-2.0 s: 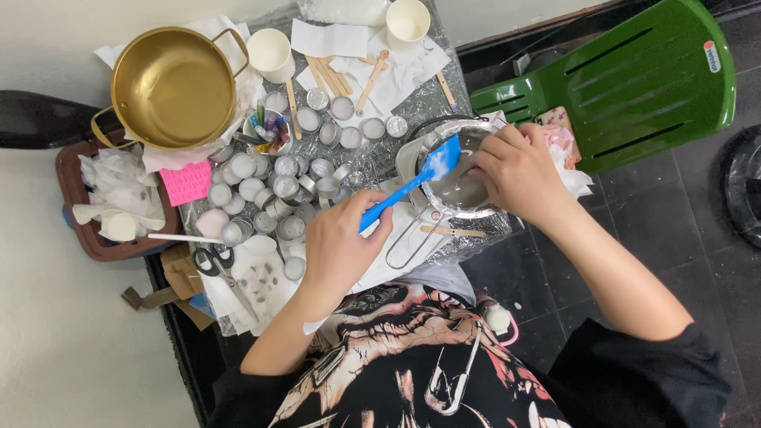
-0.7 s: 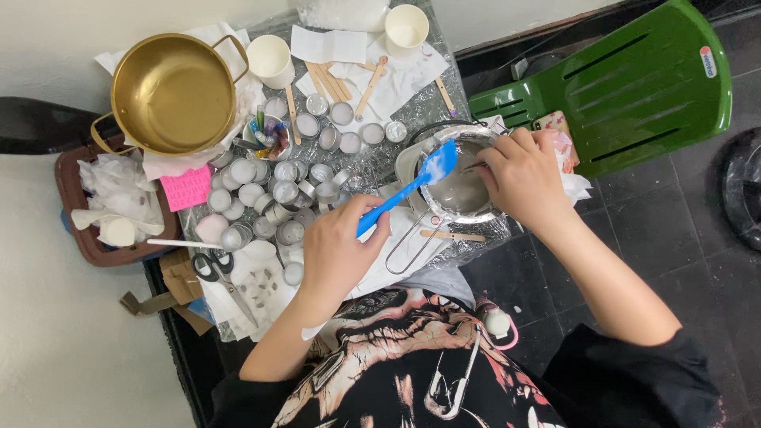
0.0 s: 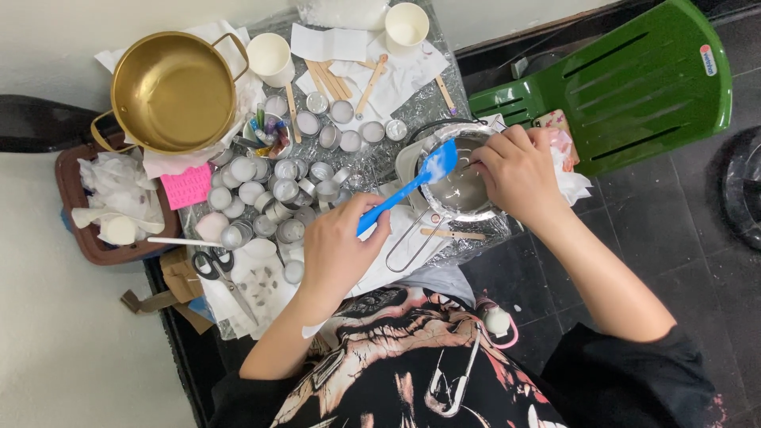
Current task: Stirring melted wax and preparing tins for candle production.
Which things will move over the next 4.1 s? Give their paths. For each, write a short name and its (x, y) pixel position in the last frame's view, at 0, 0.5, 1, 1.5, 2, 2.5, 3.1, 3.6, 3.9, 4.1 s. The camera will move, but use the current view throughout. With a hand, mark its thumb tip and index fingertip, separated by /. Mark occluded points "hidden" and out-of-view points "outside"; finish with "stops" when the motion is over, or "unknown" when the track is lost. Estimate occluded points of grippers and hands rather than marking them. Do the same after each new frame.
thin metal stirring spoon: (471, 163) (470, 161) (471, 153) (468, 152) (457, 157) (459, 156) (459, 157) (461, 154) (479, 150) (482, 149)
right hand: (477, 168)/(476, 160) (475, 162)/(476, 158) (475, 156)/(476, 150) (472, 155)/(474, 151) (457, 159)/(460, 152) (462, 160)/(465, 154) (463, 165)/(464, 156) (465, 159)/(466, 154) (483, 152)/(486, 150) (490, 150)/(494, 148)

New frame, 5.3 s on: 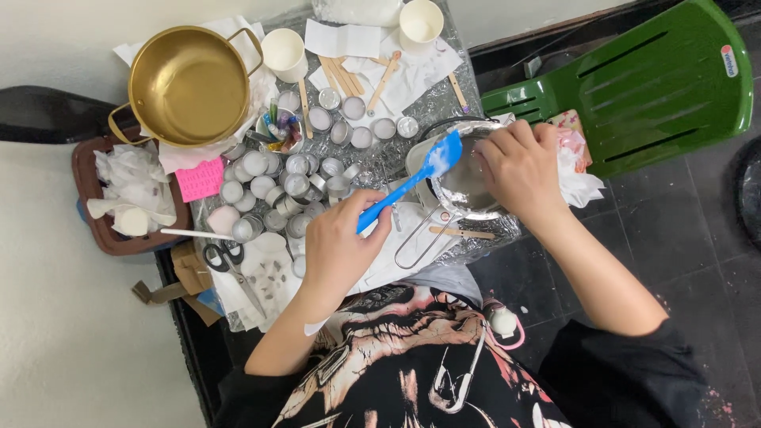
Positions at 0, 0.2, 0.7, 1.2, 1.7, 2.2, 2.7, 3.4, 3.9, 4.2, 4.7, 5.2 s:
blue silicone spatula: (411, 182) (411, 182) (410, 181) (407, 183) (411, 182) (414, 183) (417, 185) (413, 187) (404, 184) (407, 188) (407, 188) (352, 207)
thin metal stirring spoon: (474, 152) (473, 152) (464, 162) (471, 156) (469, 161) (494, 151) (511, 148) (499, 153) (485, 148) (506, 153) (526, 166) (474, 194)
left hand: (389, 209)/(379, 200) (388, 209)/(378, 200) (386, 208)/(377, 199) (386, 210)/(377, 201) (387, 210)/(378, 201) (391, 210)/(382, 201) (394, 212)/(384, 203) (390, 212)/(381, 204) (381, 213)/(372, 204) (385, 216)/(375, 205) (382, 218)/(373, 208) (328, 241)/(320, 229)
right hand: (479, 156)/(480, 151) (474, 155)/(478, 151) (471, 168)/(470, 161) (474, 156)/(478, 154) (475, 166)/(473, 158) (512, 157)/(515, 157) (530, 154)/(532, 148) (514, 158)/(514, 154) (496, 150)/(500, 150) (522, 157)/(525, 153) (539, 173)/(542, 171) (481, 199)/(484, 195)

